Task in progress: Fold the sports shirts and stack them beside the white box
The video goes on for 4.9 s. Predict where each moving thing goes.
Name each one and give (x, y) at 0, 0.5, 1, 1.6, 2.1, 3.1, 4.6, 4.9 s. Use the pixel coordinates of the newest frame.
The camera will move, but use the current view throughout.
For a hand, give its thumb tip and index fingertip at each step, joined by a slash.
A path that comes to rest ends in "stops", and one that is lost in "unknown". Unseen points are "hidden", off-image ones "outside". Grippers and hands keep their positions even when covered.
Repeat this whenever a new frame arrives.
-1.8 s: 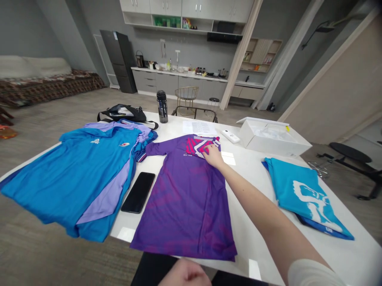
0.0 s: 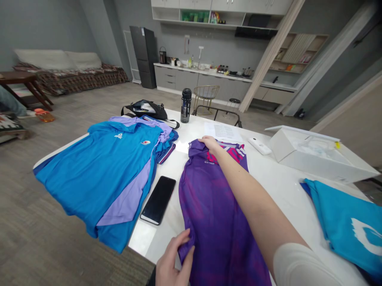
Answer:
purple sports shirt: (216, 203) (223, 202) (222, 200) (220, 195) (219, 190) (220, 186) (221, 188) (222, 195)
right hand: (198, 139)/(202, 140) (227, 146)/(228, 146) (229, 150)/(229, 146) (231, 158)/(228, 150) (234, 146)/(232, 148) (234, 139)/(233, 139) (222, 158)/(221, 152) (229, 158)/(229, 151)

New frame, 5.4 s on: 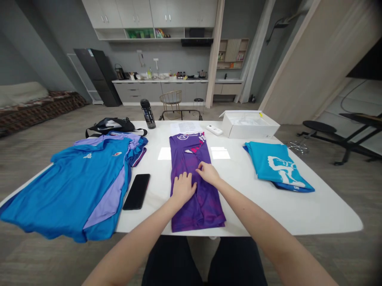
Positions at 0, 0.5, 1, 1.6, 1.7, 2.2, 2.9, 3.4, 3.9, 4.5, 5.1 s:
left hand: (196, 181)/(193, 176) (191, 185)/(195, 181) (193, 187)/(192, 177) (198, 201)/(198, 185) (198, 202)/(198, 186) (175, 151)/(173, 147) (169, 136)/(169, 135) (185, 141)/(183, 137) (181, 139)/(180, 133) (194, 203)/(196, 202) (185, 235)/(194, 228)
right hand: (197, 169)/(199, 169) (192, 187)/(193, 192) (192, 228)/(196, 221) (200, 225)/(206, 222) (200, 228)/(206, 224) (201, 163)/(202, 165) (203, 134)/(205, 135) (194, 139)/(196, 137) (196, 137)/(198, 134) (203, 194)/(202, 194) (214, 237)/(209, 230)

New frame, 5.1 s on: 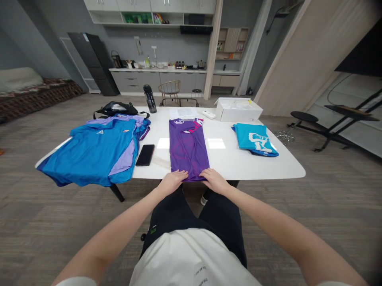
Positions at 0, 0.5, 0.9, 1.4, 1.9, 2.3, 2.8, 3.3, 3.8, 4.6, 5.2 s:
purple sports shirt: (188, 146) (187, 138) (187, 133) (188, 138) (188, 138) (188, 138) (187, 120) (222, 123) (266, 127) (253, 139) (237, 132)
left hand: (182, 180)/(189, 176) (180, 150)/(180, 151) (181, 117)/(183, 118) (177, 118)/(179, 116) (179, 121)/(173, 119) (179, 121)/(176, 122) (178, 102)/(178, 104) (209, 92)/(209, 94) (256, 108)/(255, 110) (235, 122)/(236, 122) (152, 129)/(154, 129)
right hand: (203, 181)/(199, 177) (200, 153)/(197, 152) (195, 121)/(191, 120) (194, 119)/(192, 119) (193, 120)/(199, 119) (193, 121)/(195, 121) (201, 109)/(202, 110) (248, 90)/(248, 97) (289, 106)/(289, 112) (252, 122)/(252, 123) (171, 130)/(171, 132)

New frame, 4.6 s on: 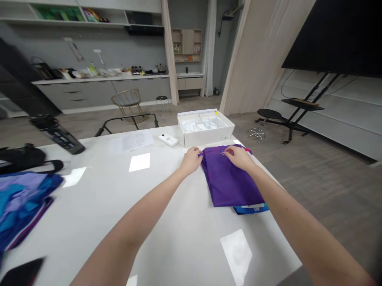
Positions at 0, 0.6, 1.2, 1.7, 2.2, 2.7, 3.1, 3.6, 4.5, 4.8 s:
blue PEAK sports shirt: outside outside outside outside outside hidden hidden (125, 228) (150, 228) (149, 223)
left hand: (201, 156)/(203, 154) (14, 235)/(28, 229) outside outside unknown
right hand: (225, 152)/(225, 151) (72, 219)/(78, 220) (2, 196)/(6, 188) outside/(8, 187) unknown

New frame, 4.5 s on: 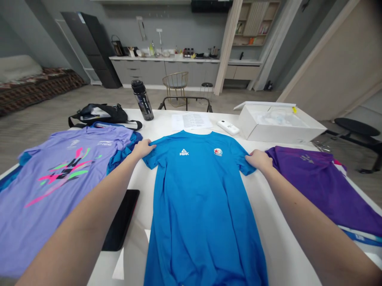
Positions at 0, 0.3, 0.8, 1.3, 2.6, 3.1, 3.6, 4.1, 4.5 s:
blue PEAK sports shirt: (201, 203) (201, 197) (198, 188) (198, 185) (207, 223) (210, 258) outside outside (208, 271)
left hand: (156, 145)/(153, 146) (151, 140)/(149, 142) (173, 137)/(173, 132) (188, 137)/(184, 131) (187, 226)/(187, 204) outside outside outside outside
right hand: (246, 156)/(249, 157) (254, 153)/(251, 151) (221, 137)/(224, 134) (208, 137)/(210, 132) (225, 212)/(225, 194) outside/(253, 285) outside outside outside

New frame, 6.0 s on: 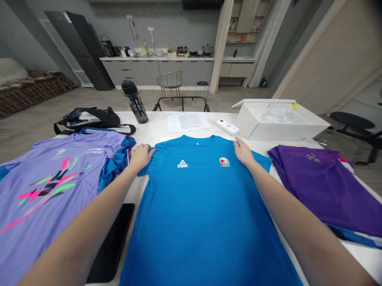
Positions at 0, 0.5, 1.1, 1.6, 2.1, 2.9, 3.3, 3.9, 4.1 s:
blue PEAK sports shirt: (204, 207) (203, 202) (201, 203) (206, 223) (210, 236) (211, 237) (211, 237) (202, 212) (200, 206)
left hand: (154, 149)/(150, 149) (163, 144)/(161, 140) (190, 144)/(185, 134) (186, 187)/(180, 172) (181, 258)/(179, 227) outside outside (172, 160)/(169, 153) (171, 153)/(167, 146)
right hand: (233, 142)/(233, 139) (223, 140)/(226, 134) (209, 141)/(214, 134) (222, 179)/(227, 166) (249, 253)/(251, 221) outside outside (221, 160)/(224, 154) (219, 152)/(222, 146)

